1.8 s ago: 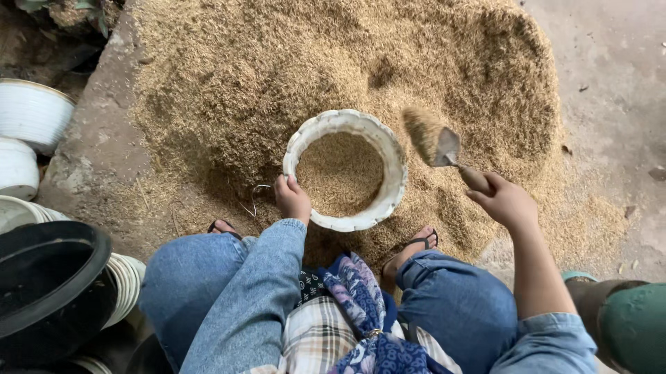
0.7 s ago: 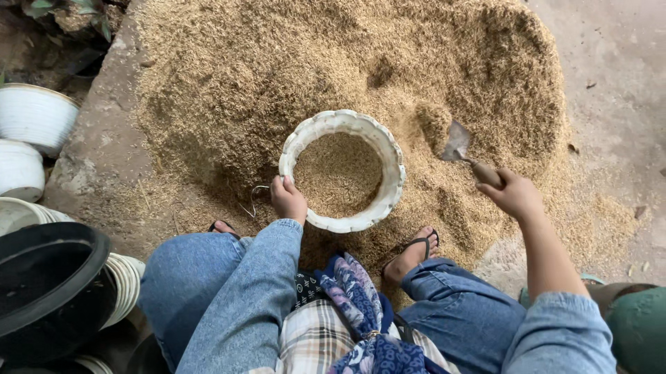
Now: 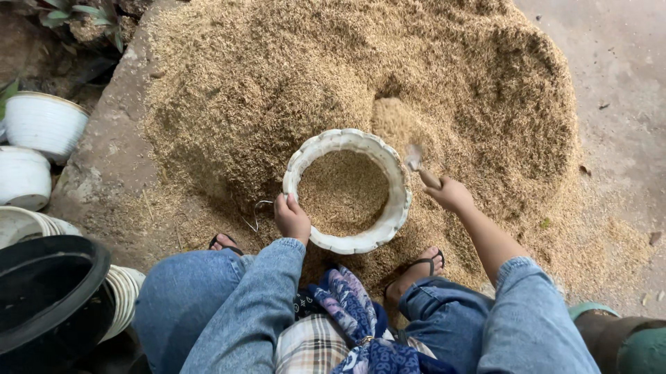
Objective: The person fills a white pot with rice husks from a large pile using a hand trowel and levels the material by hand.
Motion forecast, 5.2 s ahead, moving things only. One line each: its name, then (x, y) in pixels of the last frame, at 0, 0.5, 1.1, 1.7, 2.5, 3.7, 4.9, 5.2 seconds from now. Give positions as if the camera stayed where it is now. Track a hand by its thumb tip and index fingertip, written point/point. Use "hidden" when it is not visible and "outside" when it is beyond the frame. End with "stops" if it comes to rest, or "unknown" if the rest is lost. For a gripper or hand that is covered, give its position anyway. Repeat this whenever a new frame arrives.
metal hand trowel with wooden handle: (416, 162) (434, 161) (419, 175) (427, 155) (442, 161) (449, 165) (440, 164) (449, 154)
left hand: (289, 195)/(286, 193) (289, 196)/(286, 194) (289, 194)/(287, 193) (295, 178)/(292, 171) (290, 177)/(286, 171) (290, 177)/(286, 174) stops
right hand: (420, 196)/(434, 190) (453, 206)/(468, 188) (422, 202)/(436, 199) (447, 201)/(463, 184) (448, 195)/(462, 188) (459, 200)/(475, 192) (452, 203)/(467, 190) (464, 201)/(477, 186)

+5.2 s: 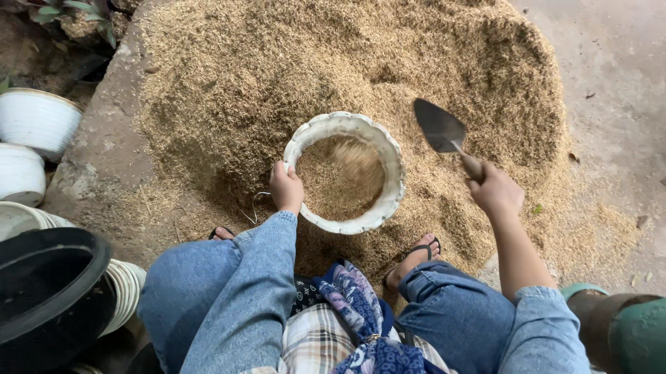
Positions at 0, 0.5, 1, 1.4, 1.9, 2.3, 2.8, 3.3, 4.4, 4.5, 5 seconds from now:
metal hand trowel with wooden handle: (451, 139) (415, 144) (422, 147) (431, 160) (439, 145) (461, 138) (423, 151) (425, 138) (417, 148) (437, 137) (413, 156)
right hand: (467, 185)/(479, 170) (423, 172)/(434, 165) (450, 189)/(460, 170) (443, 187)/(453, 180) (446, 181)/(461, 169) (467, 181)/(481, 174) (432, 181)/(442, 173) (445, 187)/(459, 167) (441, 192)/(453, 172) (448, 186)/(464, 171) (418, 185)/(428, 178)

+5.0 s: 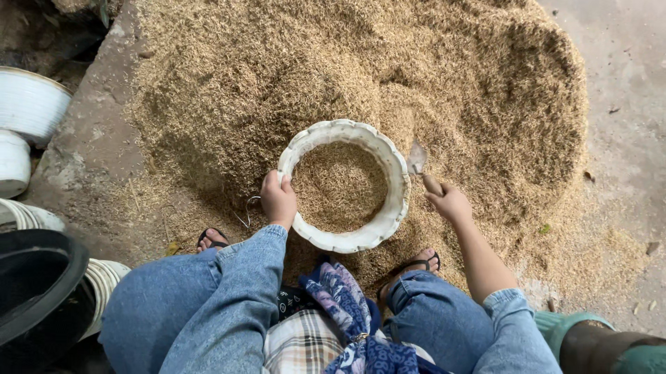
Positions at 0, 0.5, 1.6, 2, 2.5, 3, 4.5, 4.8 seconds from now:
metal hand trowel with wooden handle: (419, 166) (428, 169) (424, 168) (437, 183) (444, 169) (461, 182) (418, 170) (447, 174)
right hand: (422, 198)/(433, 190) (443, 219)/(461, 197) (444, 220)/(460, 197) (441, 217)/(453, 210) (443, 214)/(459, 202) (465, 218)/(476, 214) (418, 205)/(428, 196) (440, 221)/(459, 206)

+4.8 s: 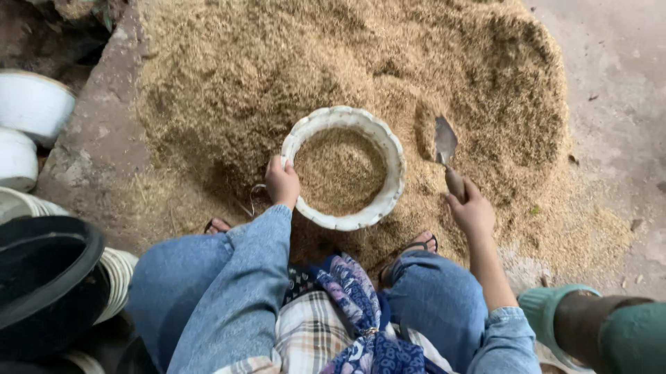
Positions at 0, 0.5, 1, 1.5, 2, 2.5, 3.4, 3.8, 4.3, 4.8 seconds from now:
metal hand trowel with wooden handle: (445, 152) (445, 164) (434, 148) (453, 140) (415, 152) (423, 146) (439, 149) (449, 147) (420, 154) (427, 147)
right hand: (441, 196)/(458, 181) (450, 196)/(461, 190) (431, 184)/(445, 173) (455, 188)/(473, 173) (418, 182)/(430, 172) (437, 197)/(454, 175) (439, 191)/(456, 176) (451, 192)/(467, 178) (419, 184)/(432, 173) (441, 201)/(457, 179)

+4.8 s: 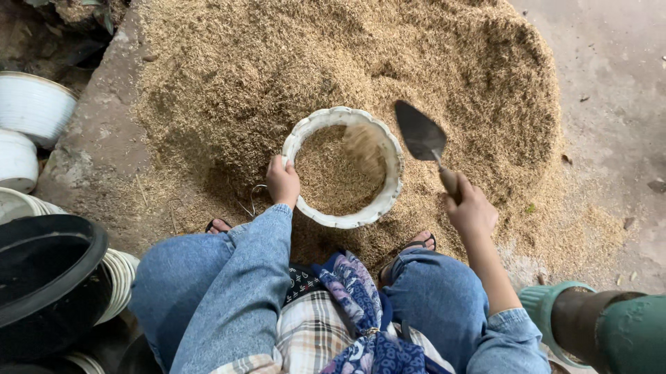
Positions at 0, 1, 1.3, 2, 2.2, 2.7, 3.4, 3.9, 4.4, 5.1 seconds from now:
metal hand trowel with wooden handle: (429, 144) (422, 143) (448, 145) (434, 147) (422, 148) (441, 148) (426, 156) (378, 166) (376, 180) (424, 159)
right hand: (443, 196)/(459, 176) (431, 192)/(446, 170) (453, 186)/(467, 172) (439, 187)/(454, 172) (438, 197)/(454, 173) (445, 179)/(454, 170) (459, 210)/(462, 178) (407, 213)/(401, 187) (407, 222)/(404, 202) (470, 213)/(444, 180)

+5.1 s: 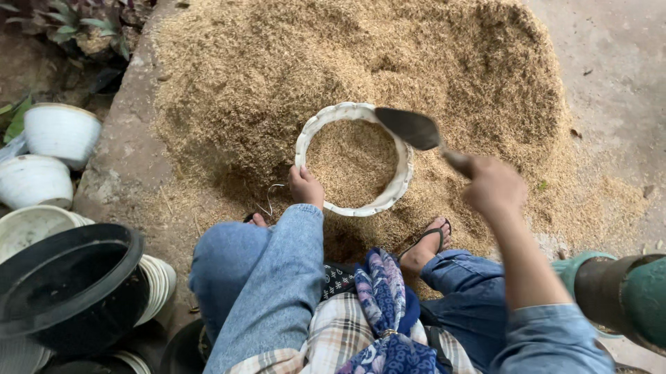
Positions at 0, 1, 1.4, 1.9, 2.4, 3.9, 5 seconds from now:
metal hand trowel with wooden handle: (427, 139) (461, 132) (472, 136) (442, 138) (460, 120) (424, 137) (421, 140)
right hand: (476, 185)/(448, 158) (484, 169)/(495, 159) (484, 148)/(505, 166) (465, 168)/(474, 160) (494, 150)/(500, 146) (447, 162)/(446, 154) (445, 168)/(447, 159)

